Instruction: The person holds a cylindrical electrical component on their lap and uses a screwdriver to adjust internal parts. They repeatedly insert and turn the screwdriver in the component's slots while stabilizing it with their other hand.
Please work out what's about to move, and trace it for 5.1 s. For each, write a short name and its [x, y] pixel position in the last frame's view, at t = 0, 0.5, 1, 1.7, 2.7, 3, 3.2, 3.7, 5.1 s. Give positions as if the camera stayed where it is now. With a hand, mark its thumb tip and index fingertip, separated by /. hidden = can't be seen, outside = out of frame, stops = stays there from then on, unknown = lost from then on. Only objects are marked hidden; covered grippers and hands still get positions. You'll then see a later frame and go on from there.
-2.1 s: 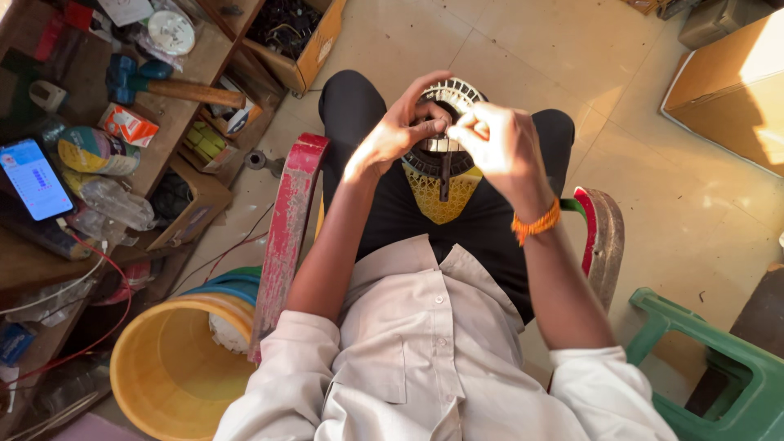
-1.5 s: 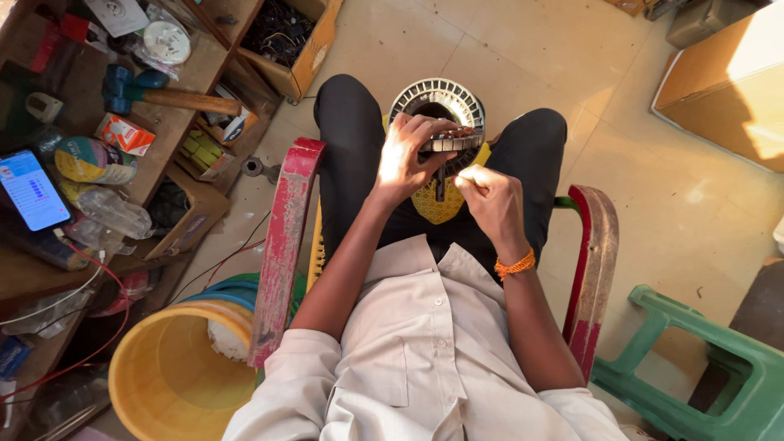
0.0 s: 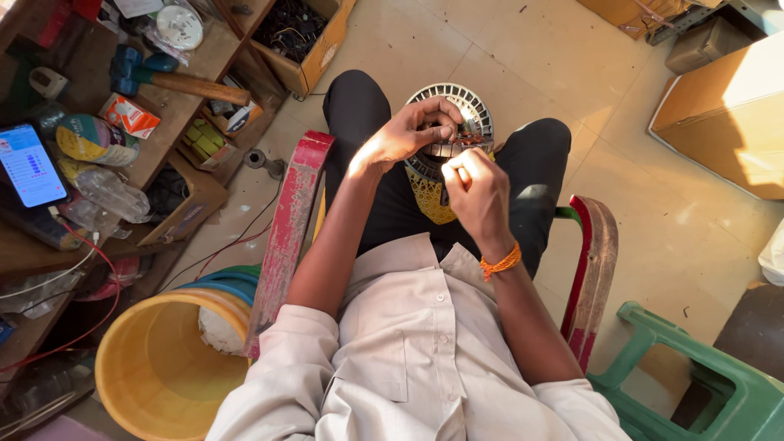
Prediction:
left hand: [452, 132]/[460, 120] [458, 157]/[461, 132] [456, 159]/[458, 134] [453, 131]/[466, 90] [457, 157]/[457, 133] [457, 156]/[455, 132] [457, 156]/[452, 132] [452, 130]/[465, 95] [458, 156]/[458, 132]
right hand: [450, 165]/[459, 172] [480, 178]/[483, 175] [482, 124]/[485, 126] [461, 134]/[464, 134] [488, 151]/[490, 151] [482, 125]/[484, 126] [475, 105]/[478, 103] [461, 146]/[464, 146] [483, 137]/[487, 140]

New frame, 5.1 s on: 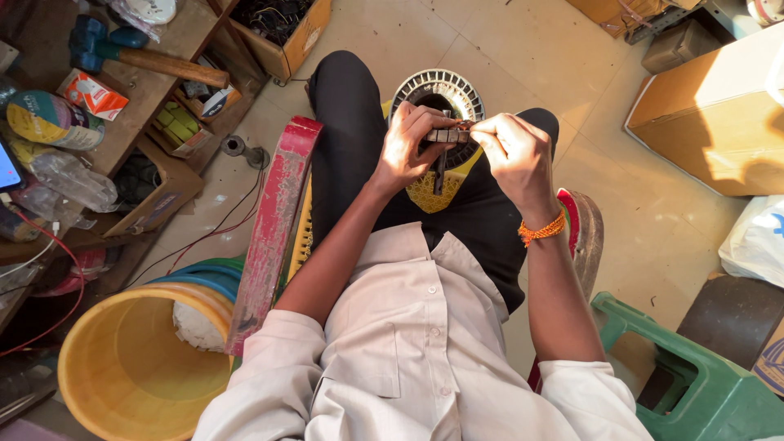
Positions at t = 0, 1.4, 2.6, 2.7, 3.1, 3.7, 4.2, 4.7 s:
left hand: [450, 147]/[451, 123] [456, 156]/[457, 113] [457, 148]/[457, 122] [458, 144]/[456, 105] [455, 119]/[459, 65] [460, 157]/[463, 113] [454, 148]/[467, 122] [458, 150]/[461, 124]
right hand: [478, 128]/[482, 131] [450, 174]/[453, 175] [474, 91]/[477, 91] [465, 89]/[469, 89] [463, 125]/[471, 125] [444, 174]/[450, 177] [481, 158]/[483, 160] [484, 127]/[488, 130]

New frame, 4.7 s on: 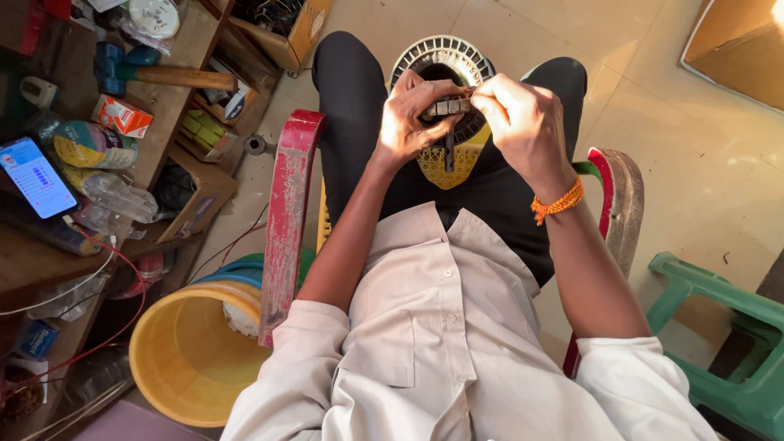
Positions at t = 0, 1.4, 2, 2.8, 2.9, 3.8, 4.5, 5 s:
left hand: [459, 119]/[458, 91] [454, 95]/[458, 81] [465, 122]/[462, 91] [462, 115]/[457, 89] [463, 114]/[453, 80] [451, 92]/[457, 68] [457, 113]/[452, 88] [458, 69]/[429, 14]
right hand: [479, 91]/[484, 94] [453, 133]/[453, 132] [489, 129]/[489, 128] [474, 68]/[480, 65] [467, 66]/[474, 62] [452, 139]/[459, 145] [492, 94]/[496, 95] [456, 63]/[467, 55]

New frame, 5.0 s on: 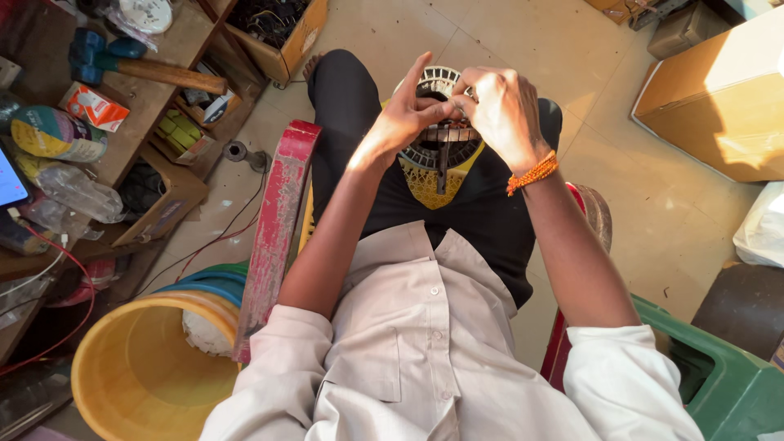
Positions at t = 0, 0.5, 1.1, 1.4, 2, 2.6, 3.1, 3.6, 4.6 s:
left hand: [452, 105]/[426, 52] [450, 116]/[458, 100] [449, 147]/[454, 121] [450, 148]/[455, 121] [451, 113]/[449, 57] [459, 154]/[459, 118] [451, 146]/[453, 121] [452, 140]/[444, 100] [443, 121]/[452, 104]
right hand: [451, 99]/[461, 93] [443, 164]/[454, 170] [492, 145]/[495, 147] [481, 114]/[485, 120] [460, 106]/[467, 104] [461, 175]/[464, 176] [481, 130]/[484, 133] [457, 96]/[462, 93] [446, 163]/[446, 164]

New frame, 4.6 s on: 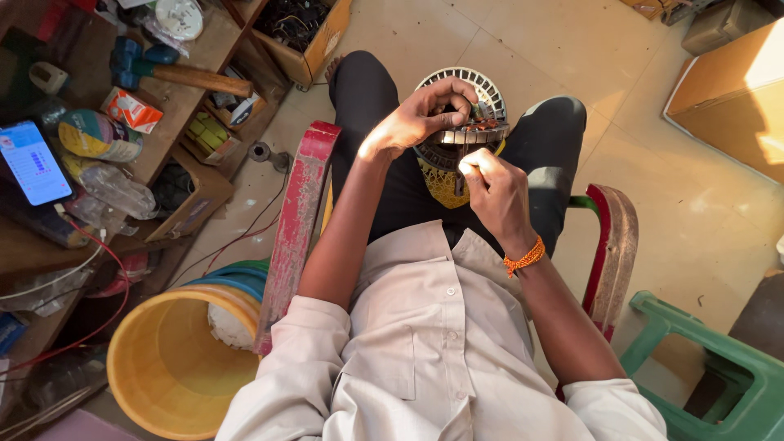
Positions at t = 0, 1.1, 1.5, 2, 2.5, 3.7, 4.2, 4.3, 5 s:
left hand: [464, 120]/[474, 103] [469, 144]/[471, 120] [465, 146]/[464, 123] [465, 147]/[465, 122] [465, 115]/[459, 57] [464, 148]/[467, 124] [459, 112]/[434, 60] [462, 111]/[443, 56] [475, 156]/[475, 118]
right hand: [466, 163]/[467, 164] [492, 174]/[491, 169] [498, 133]/[503, 134] [488, 91]/[494, 94] [473, 96]/[480, 97] [492, 123]/[493, 122] [467, 95]/[472, 93] [468, 99]/[473, 97] [474, 168]/[478, 167]

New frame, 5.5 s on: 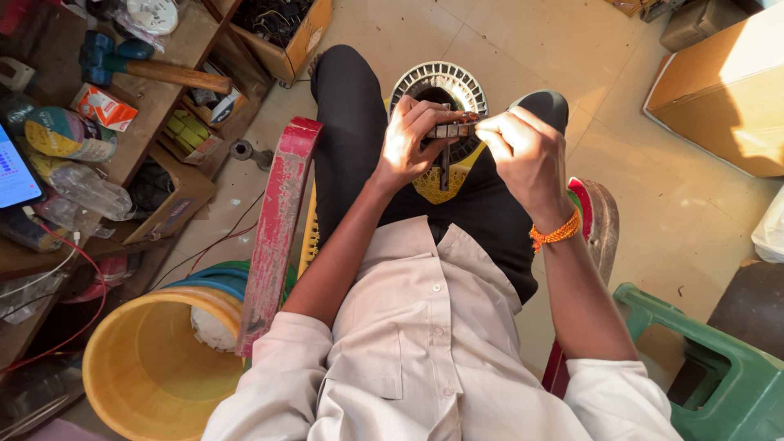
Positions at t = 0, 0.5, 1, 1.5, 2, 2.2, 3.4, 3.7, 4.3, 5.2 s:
left hand: [451, 143]/[457, 116] [448, 100]/[421, 53] [453, 110]/[461, 94] [454, 144]/[459, 116] [454, 142]/[459, 115] [457, 139]/[457, 113] [452, 117]/[460, 97] [452, 115]/[458, 95] [452, 141]/[457, 113] [449, 112]/[456, 87]
right hand: [486, 127]/[489, 128] [456, 93]/[463, 90] [453, 148]/[458, 150] [480, 161]/[480, 161] [477, 118]/[482, 119] [480, 132]/[485, 131] [455, 143]/[462, 145] [448, 163]/[452, 163] [495, 131]/[496, 130] [457, 129]/[469, 130]

